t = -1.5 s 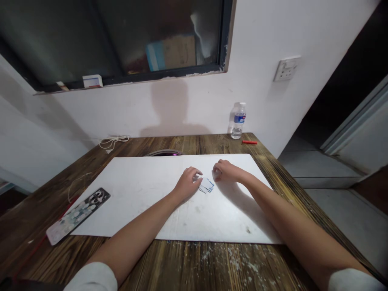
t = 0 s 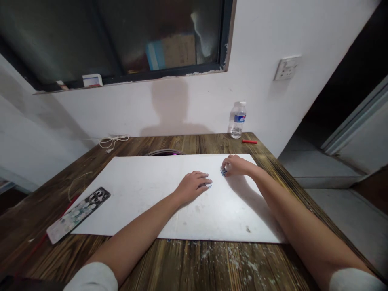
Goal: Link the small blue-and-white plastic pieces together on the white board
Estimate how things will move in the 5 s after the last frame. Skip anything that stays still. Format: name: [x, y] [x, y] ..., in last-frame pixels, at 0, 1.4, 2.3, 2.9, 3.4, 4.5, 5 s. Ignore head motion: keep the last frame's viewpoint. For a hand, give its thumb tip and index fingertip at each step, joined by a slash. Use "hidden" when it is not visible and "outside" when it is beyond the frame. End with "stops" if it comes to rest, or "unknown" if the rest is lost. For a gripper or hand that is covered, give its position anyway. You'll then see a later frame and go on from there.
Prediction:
pile of small blue-and-white pieces: [207, 183] [207, 185] [193, 180] [184, 177] [202, 176] [207, 177] [216, 181]
left hand: [208, 187]/[212, 183] [215, 201]/[215, 179] [219, 222]/[227, 197] [211, 178]/[206, 168] [198, 215]/[198, 194] [201, 206]/[201, 185] [236, 191]/[234, 176]
right hand: [227, 176]/[223, 169] [213, 162]/[213, 167] [217, 159]/[216, 164] [217, 158]/[216, 163] [218, 157]/[217, 163] [225, 152]/[223, 157] [227, 151]/[224, 156]

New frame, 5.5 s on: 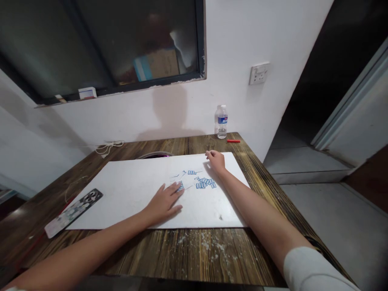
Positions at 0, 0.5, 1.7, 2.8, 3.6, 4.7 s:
pile of small blue-and-white pieces: [195, 181] [207, 182] [196, 182] [187, 177] [185, 176] [190, 178]
left hand: [182, 207]/[185, 190] [208, 182]/[208, 170] [214, 194]/[217, 177] [222, 190]/[222, 173] [183, 193]/[184, 174] [194, 182]/[197, 173]
right hand: [207, 152]/[206, 157] [208, 152]/[207, 157] [208, 151]/[207, 156] [219, 144]/[216, 149] [209, 149]/[207, 158] [202, 200]/[196, 182]

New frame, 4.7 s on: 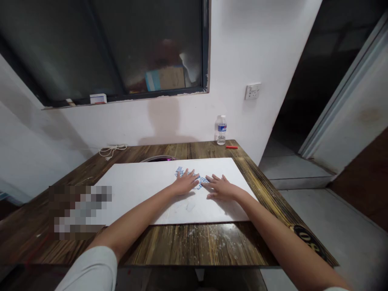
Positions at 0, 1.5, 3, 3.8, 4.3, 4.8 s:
left hand: [199, 182]/[200, 175] [194, 201]/[199, 190] [193, 191]/[194, 180] [195, 189]/[194, 179] [198, 193]/[200, 189] [197, 191]/[199, 192]
right hand: [207, 198]/[201, 183] [210, 190]/[203, 185] [220, 175]/[215, 173] [212, 181]/[213, 175] [216, 181]/[211, 182] [211, 183]/[209, 179]

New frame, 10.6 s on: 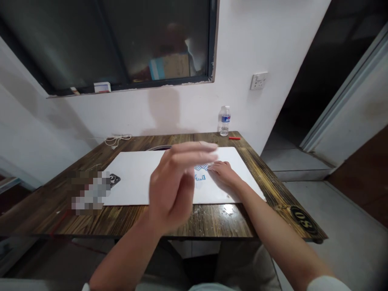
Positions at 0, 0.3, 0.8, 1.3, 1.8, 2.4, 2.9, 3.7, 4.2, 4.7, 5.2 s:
pile of small blue-and-white pieces: [199, 171] [199, 171] [200, 169] [198, 169] [195, 168] [192, 166] stops
small blue-and-white piece: [202, 177] [202, 177] [202, 177] [202, 177] [202, 179] [201, 181] [207, 183] stops
left hand: [192, 172]/[220, 161] [187, 162]/[196, 157] [198, 173]/[200, 174] [199, 176]/[200, 171] [198, 178]/[197, 181] [193, 185]/[192, 183] [197, 185]/[201, 177] [193, 174]/[194, 170] [191, 184]/[194, 170] [189, 183]/[194, 171] [189, 173]/[192, 166]
right hand: [211, 171]/[207, 171] [216, 167]/[210, 164] [211, 171]/[206, 168] [213, 169]/[212, 166] [207, 177]/[205, 178] [206, 181]/[207, 183] [204, 177]/[200, 178] [208, 173]/[206, 174] [204, 175]/[202, 178] [198, 188]/[195, 189] [200, 180]/[198, 184]

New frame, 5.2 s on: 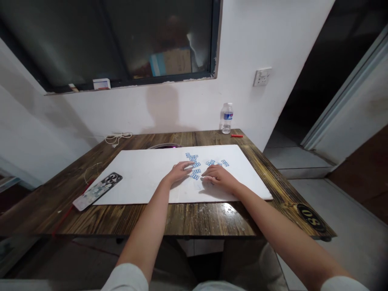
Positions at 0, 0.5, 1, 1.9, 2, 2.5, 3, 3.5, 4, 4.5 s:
right hand: [204, 178]/[202, 182] [208, 167]/[208, 171] [210, 165]/[210, 171] [208, 168]/[209, 173] [208, 169]/[209, 174] [208, 169]/[210, 174] [208, 169]/[209, 174] [208, 169]/[209, 174] [208, 169]/[209, 174] [217, 162]/[214, 164]

